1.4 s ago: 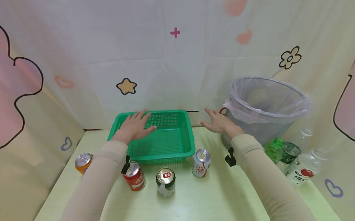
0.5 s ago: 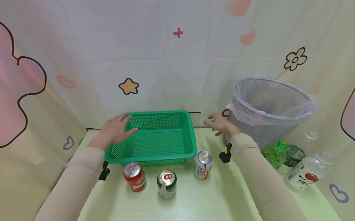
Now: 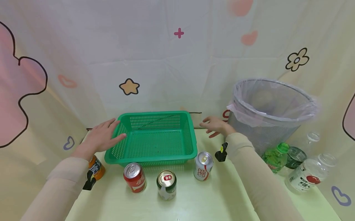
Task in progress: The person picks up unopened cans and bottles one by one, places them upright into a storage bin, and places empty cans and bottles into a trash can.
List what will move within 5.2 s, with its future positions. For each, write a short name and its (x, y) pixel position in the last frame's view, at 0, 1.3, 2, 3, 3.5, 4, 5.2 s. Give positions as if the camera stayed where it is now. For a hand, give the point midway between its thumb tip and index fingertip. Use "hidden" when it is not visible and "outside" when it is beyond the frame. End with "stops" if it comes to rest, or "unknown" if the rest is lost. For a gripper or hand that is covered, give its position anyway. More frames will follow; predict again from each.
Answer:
left hand: (127, 127) (107, 143) (106, 152) (103, 158) (102, 159) (102, 159) (98, 161)
right hand: (201, 122) (192, 126) (190, 127) (190, 130) stops

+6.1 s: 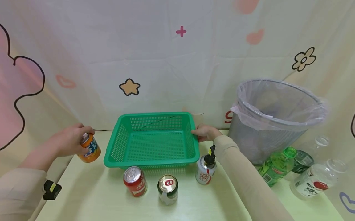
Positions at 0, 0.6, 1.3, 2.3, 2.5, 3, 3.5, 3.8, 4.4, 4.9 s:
orange Fanta can: (89, 149) (100, 139) (119, 133) (130, 137) (130, 138) (131, 141) (132, 142) (132, 140) (133, 137) (134, 134)
left hand: (99, 141) (109, 132) (127, 127) (138, 132) (138, 133) (138, 135) (139, 135) (139, 133) (140, 130) (141, 127)

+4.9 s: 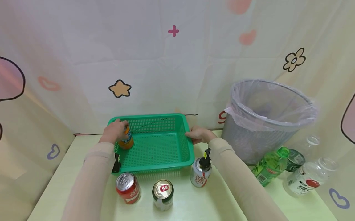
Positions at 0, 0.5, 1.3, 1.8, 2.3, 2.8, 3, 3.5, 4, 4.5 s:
left hand: (133, 130) (134, 126) (133, 126) (132, 125) (131, 125) (128, 124) (128, 126) (130, 131) (133, 137) (135, 144)

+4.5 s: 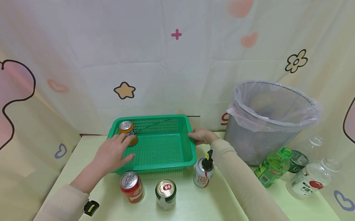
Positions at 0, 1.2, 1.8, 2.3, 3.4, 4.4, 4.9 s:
red Coca-Cola can: (132, 187) (132, 187) (132, 187) (133, 187) (133, 193) stops
left hand: (139, 144) (136, 162) (140, 174) (142, 178) (143, 183) stops

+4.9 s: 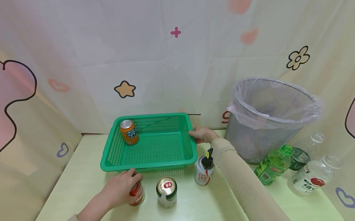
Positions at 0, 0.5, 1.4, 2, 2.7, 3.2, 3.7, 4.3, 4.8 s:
red Coca-Cola can: (135, 192) (136, 191) (136, 191) (135, 190) (135, 184) (134, 178) (128, 167) (121, 152) (121, 148)
left hand: (144, 183) (144, 184) (143, 187) (142, 185) (143, 180) (142, 175) (136, 164) (130, 148) (130, 144)

